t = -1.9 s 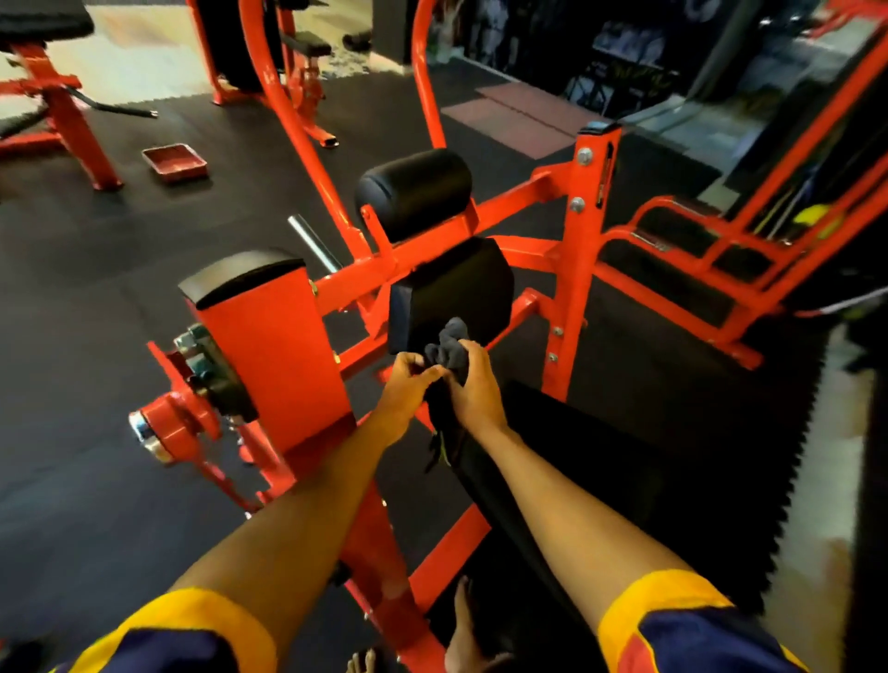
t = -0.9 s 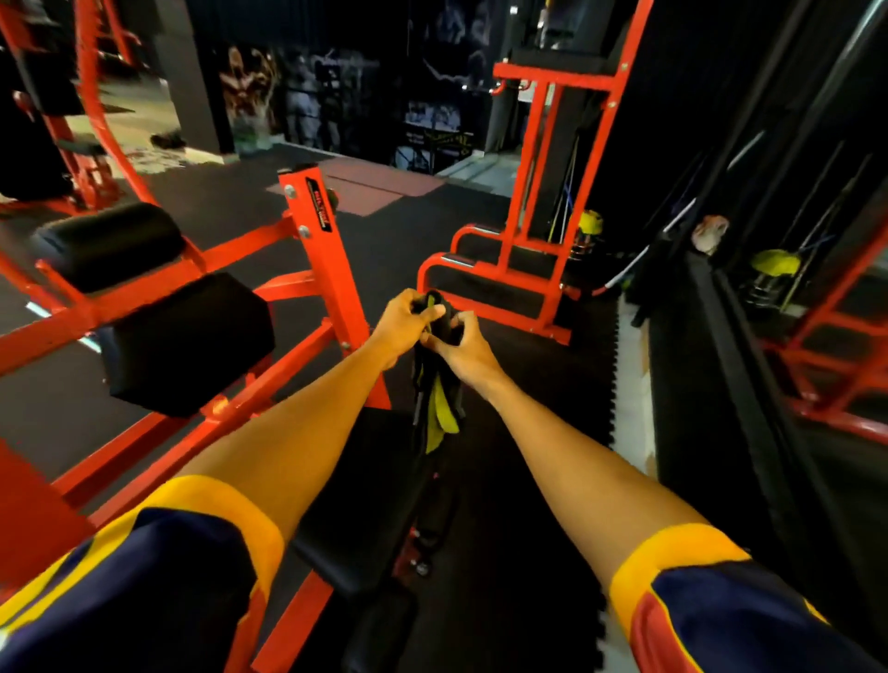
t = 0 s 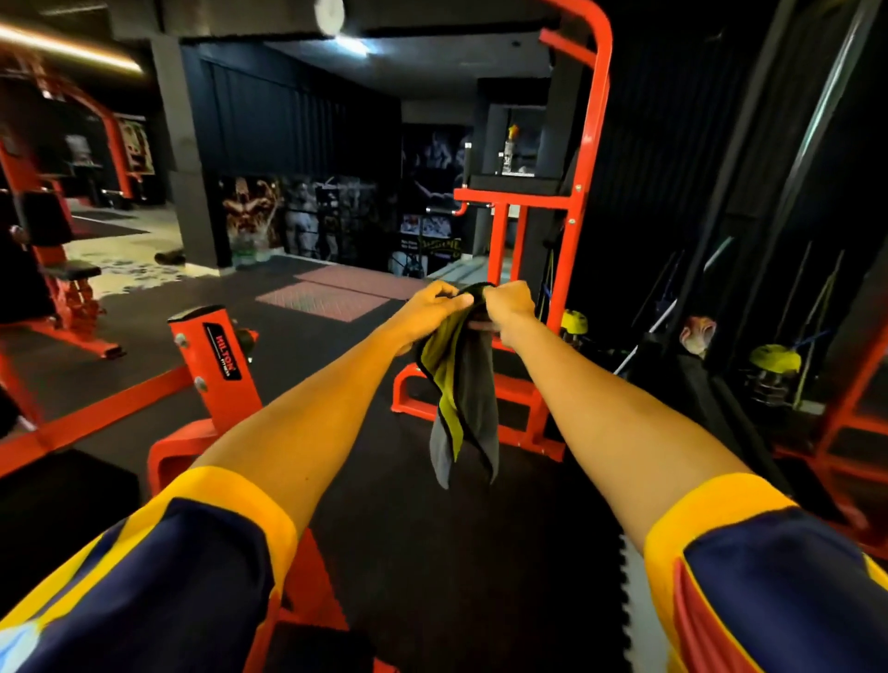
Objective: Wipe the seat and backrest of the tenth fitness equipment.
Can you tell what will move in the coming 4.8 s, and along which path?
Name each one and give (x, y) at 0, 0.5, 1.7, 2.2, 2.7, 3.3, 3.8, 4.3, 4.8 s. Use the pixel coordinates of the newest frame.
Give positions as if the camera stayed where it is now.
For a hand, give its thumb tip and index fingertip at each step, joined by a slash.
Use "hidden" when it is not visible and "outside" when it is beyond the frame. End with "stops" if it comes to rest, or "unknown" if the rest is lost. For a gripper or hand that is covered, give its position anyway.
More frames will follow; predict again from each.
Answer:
gray and green cleaning cloth: (462, 377) (484, 339) (401, 257) (360, 251) (312, 246) (258, 236) (227, 228) (150, 211) (102, 202)
left hand: (471, 302)/(461, 303) (448, 291)/(442, 289) (376, 219)/(382, 225) (350, 225)/(330, 225) (290, 233)/(281, 224) (253, 213)/(249, 211) (216, 233)/(206, 228) (134, 200)/(128, 197) (82, 193)/(77, 190)
right hand: (482, 296)/(487, 296) (509, 268)/(504, 268) (408, 235)/(402, 239) (367, 223)/(368, 214) (318, 224)/(317, 219) (263, 218)/(257, 212) (218, 214)/(216, 210) (162, 202)/(159, 201) (114, 194)/(111, 190)

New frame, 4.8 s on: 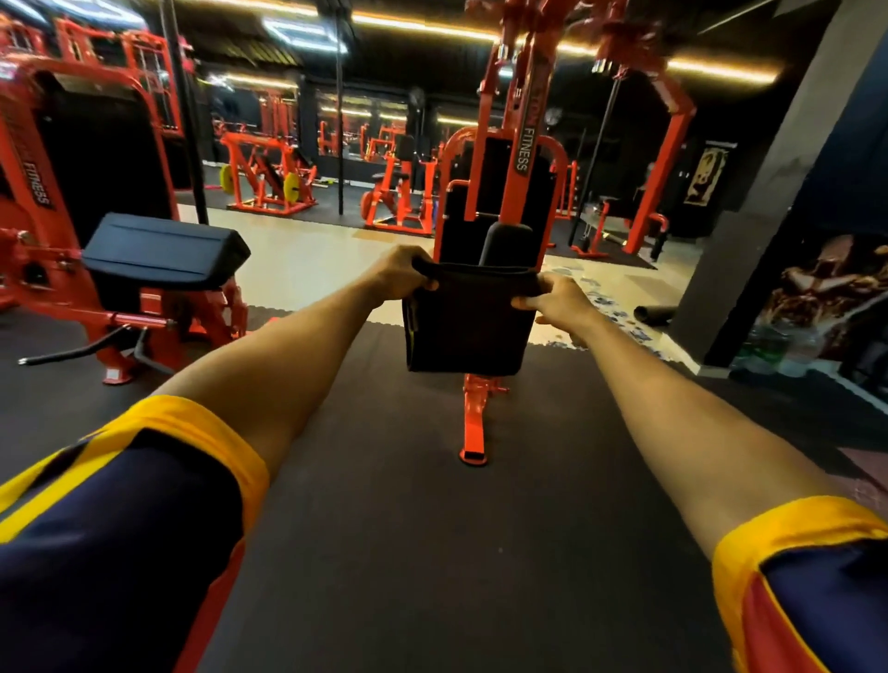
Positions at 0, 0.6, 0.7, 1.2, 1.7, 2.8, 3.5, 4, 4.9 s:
gray and green cleaning cloth: (469, 319) (448, 262) (446, 255) (463, 243) (476, 245) (496, 327) (501, 331) stops
left hand: (428, 286)/(431, 272) (424, 236)/(427, 229) (426, 230)/(429, 224) (445, 224)/(447, 218) (459, 228)/(460, 225) (480, 317)/(478, 320) (483, 323)/(483, 320) stops
right hand: (513, 302)/(518, 286) (476, 253)/(482, 245) (474, 248)/(481, 241) (483, 228)/(489, 224) (490, 231)/(503, 229) (505, 316)/(513, 320) (483, 327)/(497, 325) (494, 321)/(500, 320) (501, 317)/(507, 321)

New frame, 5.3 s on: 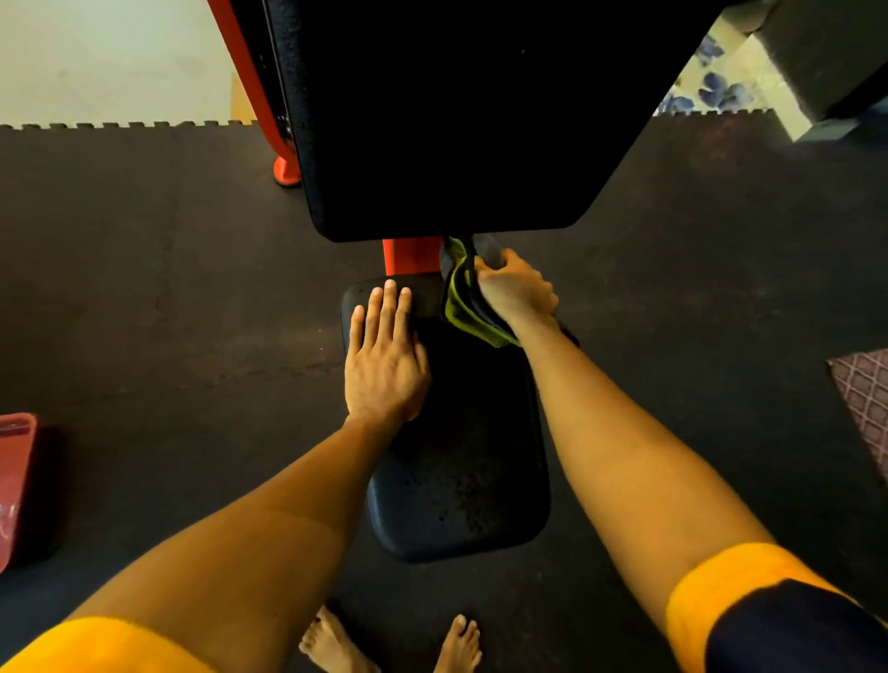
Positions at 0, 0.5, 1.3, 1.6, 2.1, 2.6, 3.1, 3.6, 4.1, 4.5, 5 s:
gray and green cleaning cloth: (486, 303) (491, 317) (495, 311) (494, 324) (515, 413) (513, 452) (505, 462) (500, 495) (515, 507) (522, 481) (514, 469)
left hand: (415, 336)/(399, 290) (417, 337)/(401, 290) (417, 339)/(400, 292) (418, 336)/(401, 291) (418, 335)/(401, 290) (421, 349)/(402, 306) (410, 411)/(397, 360) (406, 409)/(396, 366) stops
right hand: (482, 259)/(498, 255) (490, 304)/(511, 270) (453, 309)/(472, 281) (481, 303)/(520, 272) (507, 392)/(552, 357) (498, 446)/(535, 400) (445, 491)/(462, 437) (439, 513)/(475, 458) (495, 510)/(547, 510) (539, 482)/(571, 473) (503, 441)/(538, 407)

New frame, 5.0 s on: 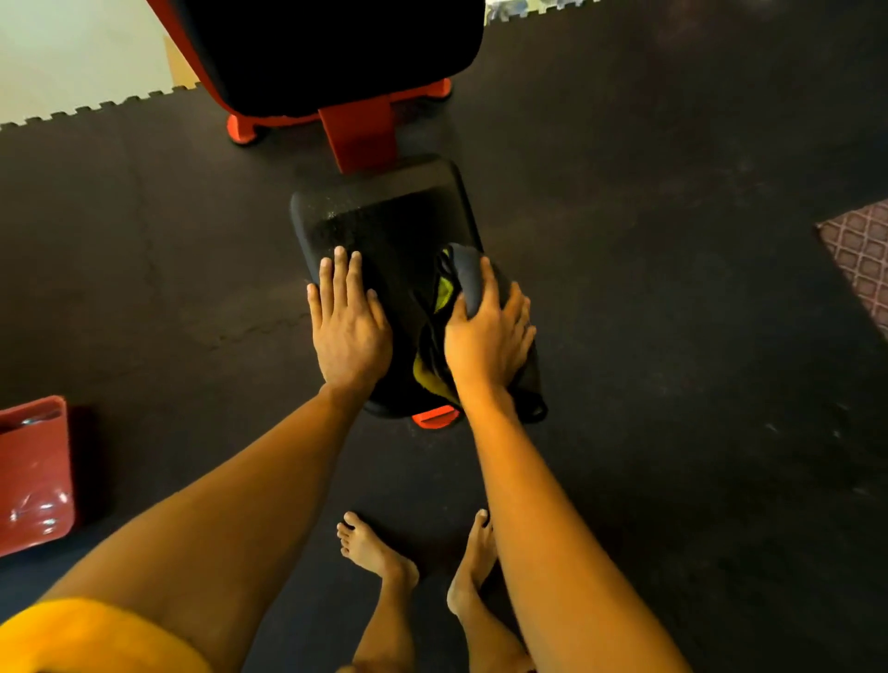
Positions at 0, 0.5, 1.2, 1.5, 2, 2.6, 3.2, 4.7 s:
gray and green cleaning cloth: (472, 326) (455, 287) (418, 222) (429, 227) (391, 196) (324, 199) (324, 213) (332, 241)
left hand: (366, 289)/(349, 255) (363, 292)/(347, 255) (366, 295)/(348, 259) (367, 293)/(344, 257) (371, 283)/(334, 261) (367, 278)/(327, 259) (353, 303)/(310, 315) (342, 334)/(322, 350)
right hand: (457, 301)/(485, 267) (417, 268)/(428, 219) (372, 219)/(372, 174) (400, 241)/(378, 199) (368, 235)/(343, 183) (271, 184)/(272, 175) (276, 233)/(278, 220) (321, 276)/(283, 254)

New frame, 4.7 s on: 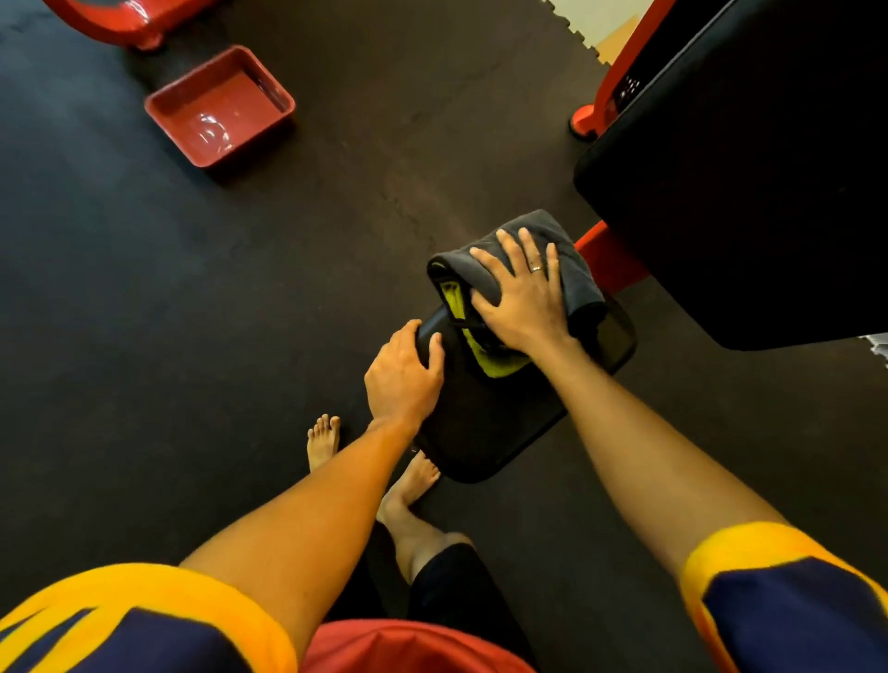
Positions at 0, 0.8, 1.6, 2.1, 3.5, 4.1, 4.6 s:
gray and green cleaning cloth: (511, 284) (498, 298) (486, 303) (485, 297) (411, 397) (393, 394) (441, 306)
left hand: (434, 334)/(415, 320) (410, 332)/(415, 334) (410, 332)/(418, 341) (403, 334)/(420, 340) (367, 386)/(374, 359) (339, 347)/(354, 334) (401, 212)/(415, 194)
right hand: (476, 291)/(480, 249) (471, 319)/(463, 275) (451, 309)/(454, 285) (442, 298)/(456, 273) (409, 381)/(440, 353) (420, 382)/(458, 377) (497, 319)/(567, 316)

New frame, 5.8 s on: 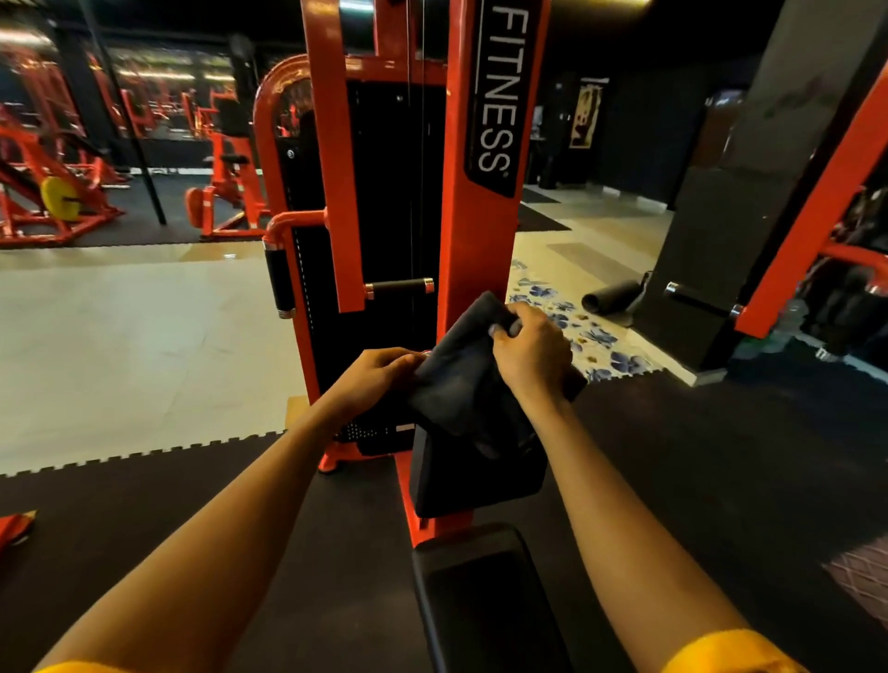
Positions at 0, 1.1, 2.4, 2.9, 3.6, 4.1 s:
gray and green cleaning cloth: (469, 377) (487, 376) (531, 386) (548, 399) (510, 373) (499, 385)
left hand: (411, 360)/(424, 359) (429, 365)/(444, 358) (485, 345)/(510, 333) (495, 348)/(527, 335) (498, 351)/(532, 334) (500, 358)/(536, 342)
right hand: (497, 323)/(506, 317) (445, 345)/(468, 333) (535, 331)/(551, 336) (577, 360)/(561, 357) (517, 337)/(550, 327) (510, 349)/(554, 357)

